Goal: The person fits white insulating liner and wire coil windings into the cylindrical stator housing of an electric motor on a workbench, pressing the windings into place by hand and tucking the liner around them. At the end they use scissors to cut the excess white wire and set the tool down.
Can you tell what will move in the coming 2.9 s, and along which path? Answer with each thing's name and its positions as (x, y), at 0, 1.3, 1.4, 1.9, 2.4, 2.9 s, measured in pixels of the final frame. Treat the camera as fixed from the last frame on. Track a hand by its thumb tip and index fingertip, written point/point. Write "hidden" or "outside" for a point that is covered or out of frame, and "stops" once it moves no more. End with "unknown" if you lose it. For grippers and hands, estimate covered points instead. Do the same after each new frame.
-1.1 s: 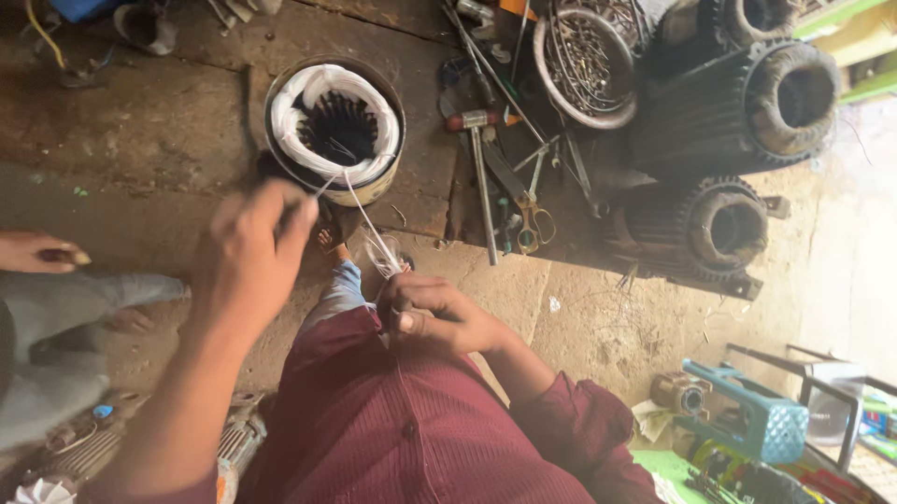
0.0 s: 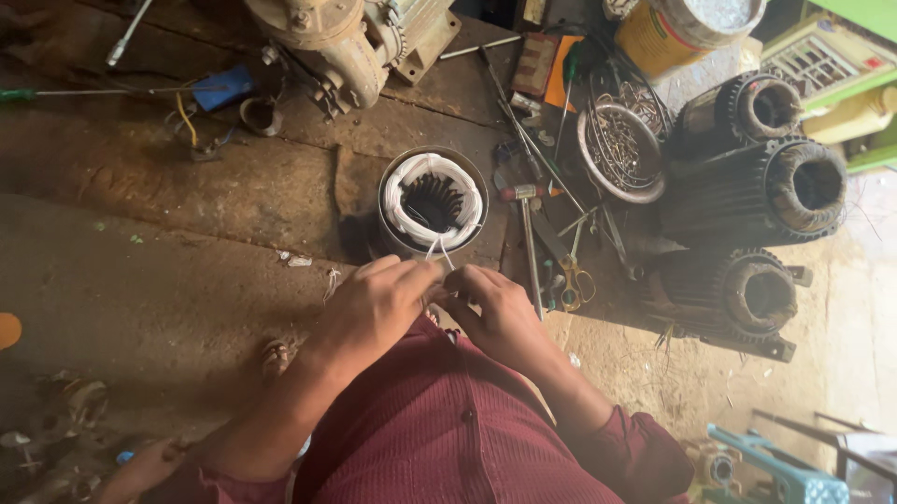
white binding string: (440, 252) (414, 246) (419, 252) (489, 264) (408, 243) (442, 289)
brass-handled scissors: (565, 262) (565, 262) (565, 262) (563, 272) (560, 286) (470, 262)
left hand: (439, 293)/(437, 275) (363, 227)/(323, 241) (356, 233)/(330, 242) (443, 266)/(487, 227) (384, 249)/(381, 209) (441, 328)/(430, 316)
right hand: (443, 305)/(451, 289) (524, 239)/(514, 246) (566, 251)/(551, 257) (571, 299)/(580, 284) (547, 323)/(564, 325) (477, 312)/(510, 294)

